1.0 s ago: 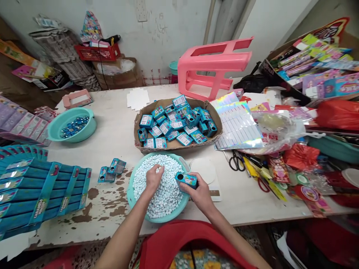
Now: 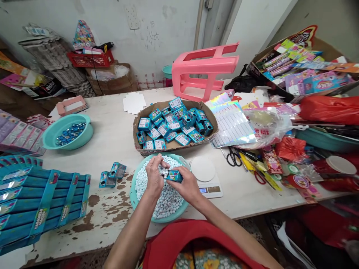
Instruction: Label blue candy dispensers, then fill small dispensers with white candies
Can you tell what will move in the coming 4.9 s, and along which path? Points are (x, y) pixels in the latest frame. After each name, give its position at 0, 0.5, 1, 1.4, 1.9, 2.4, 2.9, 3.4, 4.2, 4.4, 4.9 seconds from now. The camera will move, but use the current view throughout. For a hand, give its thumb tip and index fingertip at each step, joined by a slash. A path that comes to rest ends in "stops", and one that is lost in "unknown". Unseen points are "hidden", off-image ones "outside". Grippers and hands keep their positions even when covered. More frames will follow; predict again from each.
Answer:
blue candy dispenser: (173, 176) (173, 176) (174, 176) (187, 180) (184, 180) (172, 180) (173, 179) (174, 178) (208, 164) stops
blue candy dispenser: hidden hidden hidden hidden hidden hidden hidden hidden (165, 128) (166, 126) (177, 153)
left hand: (161, 156)/(163, 162) (162, 155)/(166, 158) (158, 154)/(163, 155) (173, 167)/(171, 165) (167, 165)/(165, 171) (159, 158)/(161, 164) (164, 156)/(165, 163) (168, 156)/(169, 162) (173, 132)/(168, 125) (175, 132)/(171, 125) (169, 153)/(168, 149)
right hand: (170, 180)/(171, 171) (170, 179)/(172, 171) (173, 183)/(176, 172) (185, 186)/(189, 175) (183, 185)/(186, 176) (171, 184)/(172, 175) (171, 182)/(174, 173) (172, 182)/(174, 172) (208, 164)/(211, 159) (208, 163)/(211, 159) (196, 169)/(199, 158)

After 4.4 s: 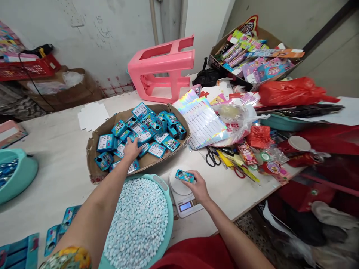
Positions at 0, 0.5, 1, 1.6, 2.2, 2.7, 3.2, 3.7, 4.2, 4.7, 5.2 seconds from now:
blue candy dispenser: (132, 142) (136, 189) (159, 255) outside (134, 243) (130, 240) (131, 236) (132, 234) (146, 251) (150, 246) (134, 239)
left hand: (144, 147)/(139, 138) (122, 197)/(125, 185) (152, 238)/(161, 229) (139, 207)/(134, 203) (104, 226)/(111, 222) (101, 224)/(108, 228) (107, 216)/(113, 216) (111, 216)/(118, 212) (144, 199)/(144, 192) (138, 202)/(138, 204) (103, 221)/(110, 223)
right hand: (184, 180)/(187, 173) (163, 209)/(166, 187) outside/(171, 214) outside (132, 252)/(134, 235) (125, 250)/(126, 233) (127, 245)/(127, 230) (125, 243)/(127, 226) (140, 259)/(146, 235) (146, 257)/(151, 236) (130, 247)/(130, 231)

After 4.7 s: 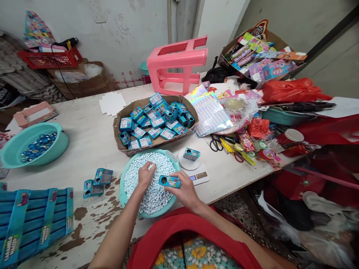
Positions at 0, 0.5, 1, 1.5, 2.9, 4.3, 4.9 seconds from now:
blue candy dispenser: (169, 182) (159, 177) (157, 174) (157, 173) (212, 186) (222, 189) (226, 187)
left hand: (155, 164)/(154, 167) (141, 158)/(144, 163) (142, 156)/(144, 163) (146, 153)/(146, 158) (191, 149)/(192, 151) (160, 168)/(159, 168) (184, 153)/(182, 153)
right hand: (166, 188)/(170, 177) (154, 183)/(155, 173) (152, 182)/(154, 171) (153, 178)/(155, 167) (213, 188)/(215, 180) (221, 191)/(224, 185) (226, 187)/(228, 182)

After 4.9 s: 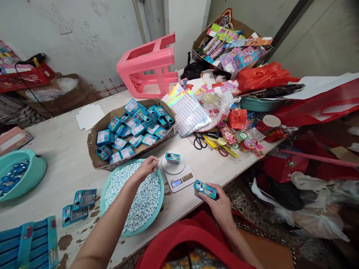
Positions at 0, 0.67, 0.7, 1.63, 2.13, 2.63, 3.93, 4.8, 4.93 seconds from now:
blue candy dispenser: (173, 158) (173, 158) (173, 158) (175, 158) (163, 157) (87, 240) (81, 234) stops
blue candy dispenser: (205, 190) (207, 186) (207, 185) (208, 188) (203, 185) (174, 164) (172, 163) (150, 171) (145, 177)
left hand: (159, 162)/(158, 162) (167, 149)/(166, 151) (166, 149)/(166, 151) (169, 154)/(172, 153) (160, 163)/(157, 155) (87, 231)/(76, 238) unknown
right hand: (202, 193)/(205, 186) (204, 187)/(207, 180) (204, 186)/(207, 180) (205, 190)/(209, 184) (197, 187)/(202, 180) (170, 166)/(175, 160) (180, 205)/(180, 204) (145, 178)/(146, 170) (138, 183)/(138, 175)

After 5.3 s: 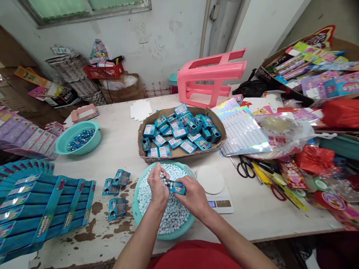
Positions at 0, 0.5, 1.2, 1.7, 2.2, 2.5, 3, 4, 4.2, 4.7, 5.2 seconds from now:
blue candy dispenser: (177, 188) (188, 184) (213, 177) stops
blue candy dispenser: hidden (167, 151) (167, 150) (166, 149) (173, 150) (190, 193) (205, 215) (172, 194) (174, 193) stops
left hand: (160, 164)/(162, 172) (167, 175)/(166, 179) (167, 150)/(164, 145) (168, 151)/(166, 144) (168, 148)/(161, 141) (188, 190)/(183, 174) (167, 179)/(163, 176) (158, 170)/(159, 177) (159, 167)/(161, 174) (161, 166)/(162, 173) (164, 167)/(168, 171)
right hand: (177, 191)/(175, 183) (188, 187)/(189, 177) (214, 177)/(216, 171) (228, 192)/(231, 186) (211, 193)/(213, 183) (198, 205)/(206, 182) (203, 211)/(203, 199) (171, 198)/(170, 188) (173, 196)/(172, 186) stops

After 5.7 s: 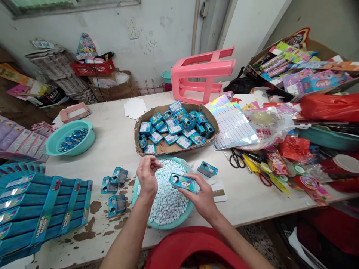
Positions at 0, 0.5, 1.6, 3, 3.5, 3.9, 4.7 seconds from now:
blue candy dispenser: (208, 170) (208, 170) (208, 170) (208, 170) (208, 170) (207, 168) (112, 163)
blue candy dispenser: (182, 182) (192, 183) (173, 182) (181, 186) (208, 190) (236, 192) (212, 174)
left hand: (153, 158)/(158, 159) (174, 173)/(172, 174) (163, 159)/(165, 167) (164, 160)/(167, 165) (188, 166)/(185, 168) (208, 169)/(208, 169) (115, 162)/(111, 166)
right hand: (181, 187)/(183, 177) (191, 187)/(194, 178) (173, 186)/(174, 177) (179, 193)/(182, 181) (208, 197)/(210, 185) (236, 197)/(237, 188) (213, 180)/(219, 170)

